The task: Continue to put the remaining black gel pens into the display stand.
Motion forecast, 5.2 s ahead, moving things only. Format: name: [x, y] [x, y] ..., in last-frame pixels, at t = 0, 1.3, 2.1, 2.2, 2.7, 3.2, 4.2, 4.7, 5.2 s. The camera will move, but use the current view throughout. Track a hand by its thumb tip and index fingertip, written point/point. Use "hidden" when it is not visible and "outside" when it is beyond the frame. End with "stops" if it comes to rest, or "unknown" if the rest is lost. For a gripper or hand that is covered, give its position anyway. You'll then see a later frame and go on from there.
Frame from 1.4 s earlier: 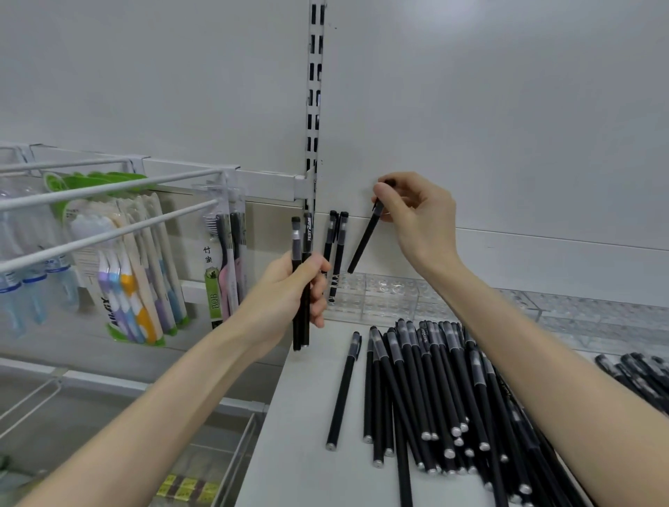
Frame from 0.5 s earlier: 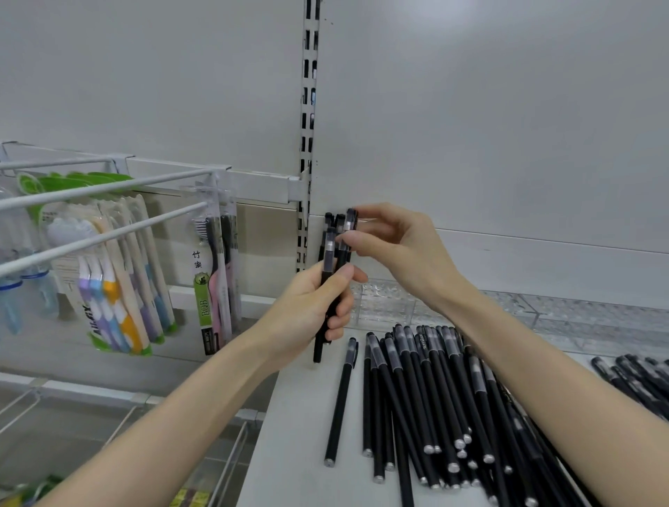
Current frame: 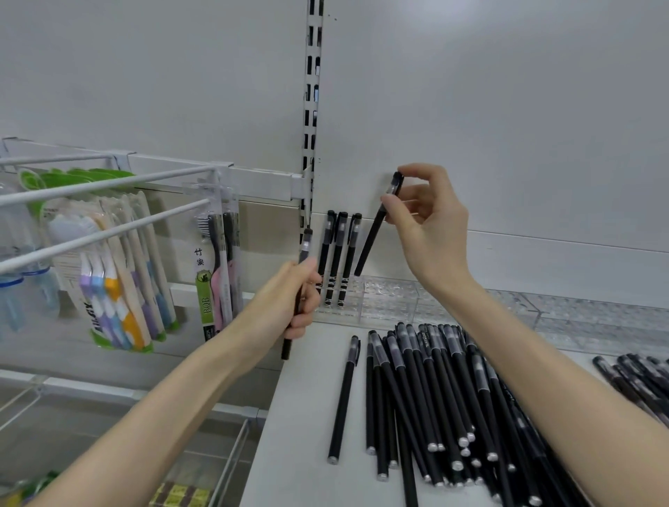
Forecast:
black gel pen: [377, 224] [372, 258] stops
black gel pen: [296, 294] [388, 228] [378, 257] [377, 257] [376, 263] [382, 260] stops
black gel pen: hidden hidden hidden hidden hidden hidden hidden [362, 363] [388, 285]
black gel pen: hidden hidden hidden hidden hidden hidden hidden [361, 384] [368, 321]
black gel pen: hidden hidden hidden hidden hidden hidden hidden [341, 378] [357, 316]
left hand: [314, 260]/[319, 281] [353, 310]/[352, 289] [353, 309]/[350, 295] [354, 309]/[350, 296] [360, 308]/[352, 295] [380, 329]/[352, 305] [399, 366]/[388, 351] [372, 319]/[378, 321] [405, 265]/[412, 257]
right hand: [386, 196]/[396, 174] [400, 201]/[403, 176] [386, 227]/[385, 211] [386, 228]/[384, 211] [389, 237]/[382, 221] [410, 305]/[406, 297] [415, 331]/[407, 318] [420, 317]/[414, 306] [410, 232]/[407, 247]

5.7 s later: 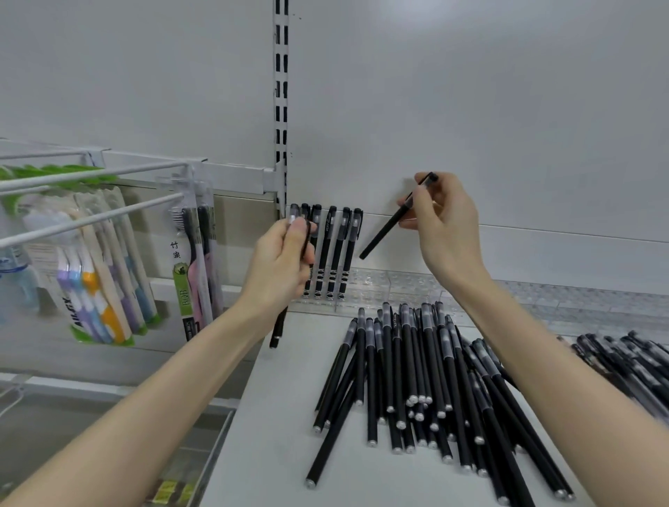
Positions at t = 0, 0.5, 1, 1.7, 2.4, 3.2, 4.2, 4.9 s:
black gel pen: [397, 216] [370, 230] [362, 244] [367, 254] stops
black gel pen: [293, 277] [308, 277] [319, 263] [373, 245] [376, 246] [372, 254] stops
black gel pen: [284, 278] [300, 274] [308, 277] [336, 269] [328, 271] [361, 258] [394, 244] [391, 255]
left hand: [303, 219]/[315, 231] [321, 242]/[330, 242] [330, 251]/[341, 259] [354, 253]/[361, 272] [344, 260]/[335, 277] [369, 253]/[364, 272] [358, 301]/[361, 282] [366, 295]/[364, 272]
right hand: [419, 184]/[412, 177] [374, 203]/[381, 184] [364, 218]/[368, 201] [390, 210]/[394, 192] [379, 213]/[381, 199] [357, 236]/[361, 233] [393, 214]/[400, 203] [414, 246]/[410, 237]

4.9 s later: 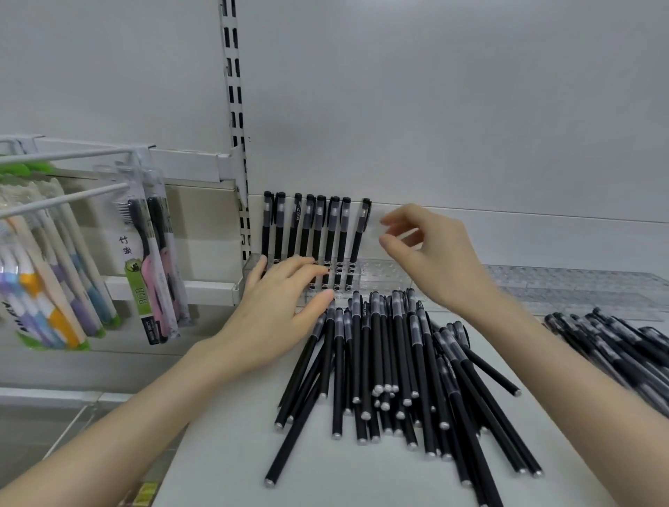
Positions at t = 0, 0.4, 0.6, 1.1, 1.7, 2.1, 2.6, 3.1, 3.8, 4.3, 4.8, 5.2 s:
black gel pen: hidden hidden hidden hidden [311, 309] [337, 249] [396, 194] [377, 228] [372, 234] [372, 234] [368, 243] [368, 243]
black gel pen: hidden hidden hidden hidden hidden [322, 243] [285, 236] [291, 220] [321, 240] [326, 247] [333, 243] [352, 244]
black gel pen: hidden hidden hidden hidden hidden hidden hidden [307, 263] [323, 255] [324, 259] [325, 252] [342, 257]
black gel pen: hidden hidden hidden hidden hidden [311, 271] [284, 254] [301, 240] [310, 230] [320, 234] [318, 238] [334, 244]
left hand: [332, 285]/[333, 261] [370, 350]/[331, 313] [375, 345]/[338, 315] [332, 332]/[334, 330] [341, 281]/[340, 288] [365, 232]/[348, 249] [310, 204]/[311, 228] [326, 206]/[341, 221] [346, 230]/[355, 231] [347, 223]/[358, 241] [344, 230]/[356, 241] [362, 242]/[378, 259]
right hand: [381, 232]/[378, 223] [374, 316]/[367, 295] [375, 316]/[363, 292] [375, 316]/[360, 294] [382, 291]/[369, 276] [354, 202]/[354, 200] [418, 152]/[423, 158] [378, 194]/[386, 186] [378, 202]/[382, 190] [383, 204]/[380, 187] [373, 211]/[368, 197] [361, 217]/[362, 220]

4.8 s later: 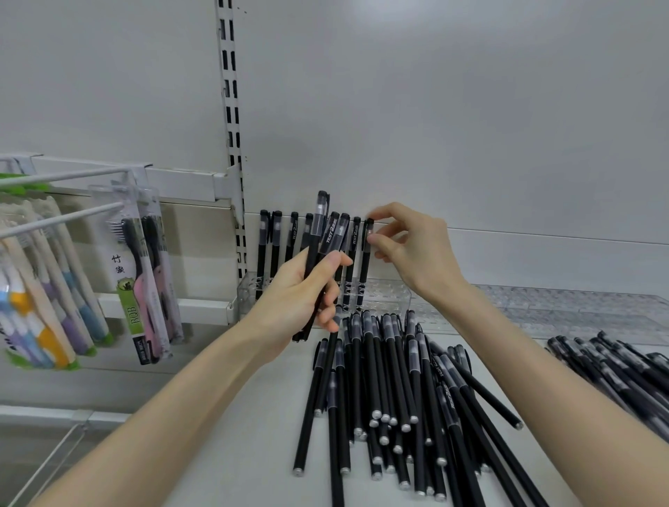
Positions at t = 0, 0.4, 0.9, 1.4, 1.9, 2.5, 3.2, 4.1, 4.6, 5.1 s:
black gel pen: [328, 263] [347, 265] [398, 234] [380, 255] [379, 266] stops
black gel pen: [320, 274] [336, 279] [306, 269] [320, 266] [341, 268] [414, 235] [395, 258] [395, 257] [395, 257] [394, 267]
black gel pen: [313, 259] [331, 267] [302, 261] [313, 257] [334, 265] [327, 258] [340, 264] [345, 263] stops
left hand: [339, 252]/[351, 263] [357, 264]/[374, 281] [321, 243]/[333, 263] [328, 244]/[340, 260] [348, 261]/[362, 271] [330, 251]/[343, 273] [339, 259]/[354, 268] [339, 268]/[356, 267] stops
right hand: [370, 231]/[365, 216] [356, 239]/[357, 242] [408, 202]/[421, 206] [376, 223]/[381, 208] [376, 223]/[377, 215] [425, 209]/[433, 189] [398, 228]/[398, 209] [407, 226]/[396, 209] [406, 229]/[396, 211] [404, 227]/[405, 211]

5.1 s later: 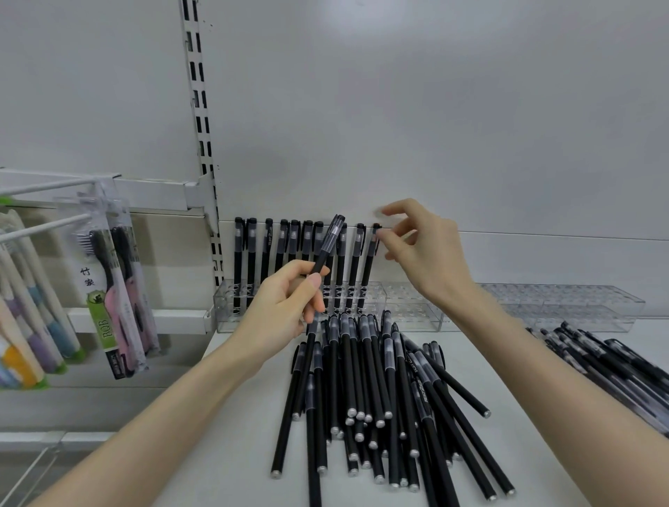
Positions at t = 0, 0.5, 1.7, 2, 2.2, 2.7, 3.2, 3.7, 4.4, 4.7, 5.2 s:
black gel pen: [318, 267] [392, 238] [379, 268] [400, 263] stops
black gel pen: hidden hidden hidden hidden hidden hidden hidden [296, 246] [311, 288] [388, 282] [420, 241]
black gel pen: hidden hidden hidden hidden hidden hidden hidden [288, 230] [301, 276] [358, 281] [366, 242]
black gel pen: hidden hidden hidden hidden hidden hidden hidden hidden [291, 265] [347, 275] [353, 238]
bunch of black gel pens: hidden hidden hidden hidden [304, 391] [284, 388] [271, 389] [273, 305] [279, 319] [336, 315] [347, 282]
left hand: [319, 273]/[334, 270] [331, 282]/[333, 279] [334, 299]/[330, 279] [347, 363]/[309, 322] [365, 368]/[320, 334] [323, 360]/[326, 349] [311, 349]/[305, 351] [318, 245]/[314, 249] [333, 292]/[314, 308] [385, 292]/[379, 307] [395, 236]/[372, 260]
right hand: [375, 230]/[376, 214] [403, 216]/[417, 199] [384, 261]/[382, 253] [351, 335]/[345, 315] [354, 338]/[346, 312] [352, 341]/[346, 313] [353, 342]/[348, 314] [328, 309]/[321, 289] [335, 291]/[324, 274] [395, 242]/[397, 258] [421, 206]/[441, 197]

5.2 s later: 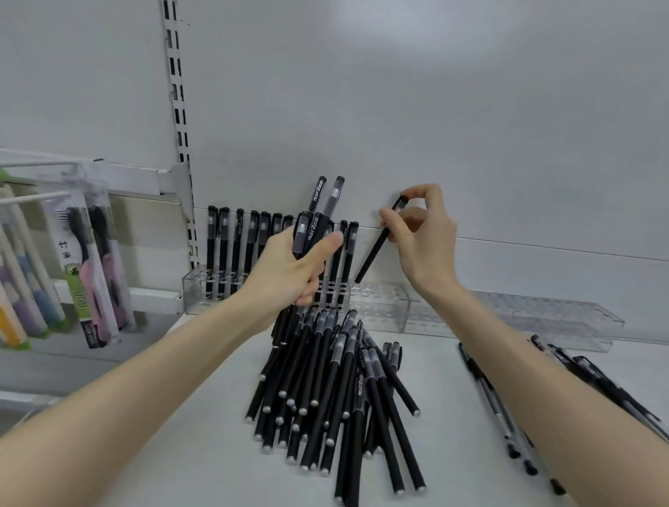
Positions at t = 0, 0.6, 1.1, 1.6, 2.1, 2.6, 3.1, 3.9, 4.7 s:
black gel pen: [380, 239] [357, 264] hidden hidden hidden hidden hidden hidden hidden
black gel pen: [317, 234] [332, 247] [398, 223] [382, 240] [371, 268] [371, 268] [371, 268] hidden hidden
black gel pen: [305, 230] [307, 233] [309, 228] [305, 238] [333, 248] [363, 244] [408, 241] [385, 260] [384, 268]
bunch of black gel pens: [297, 272] [297, 277] [298, 279] [295, 282] [309, 286] [309, 296] [292, 281] [311, 282] [315, 285]
left hand: [344, 230]/[326, 253] [333, 246]/[325, 261] [331, 238]/[330, 248] [320, 244]/[331, 254] [349, 252]/[350, 269] [364, 282]/[346, 291] [330, 246]/[332, 256] [347, 245]/[356, 254] [348, 246]/[353, 261]
right hand: [383, 205]/[403, 197] [364, 230]/[363, 223] [420, 184]/[434, 179] [385, 207]/[400, 198] [374, 217]/[374, 216] [392, 215]/[393, 211] [426, 207]/[425, 196] [390, 228]/[393, 217] [393, 239]/[388, 227]

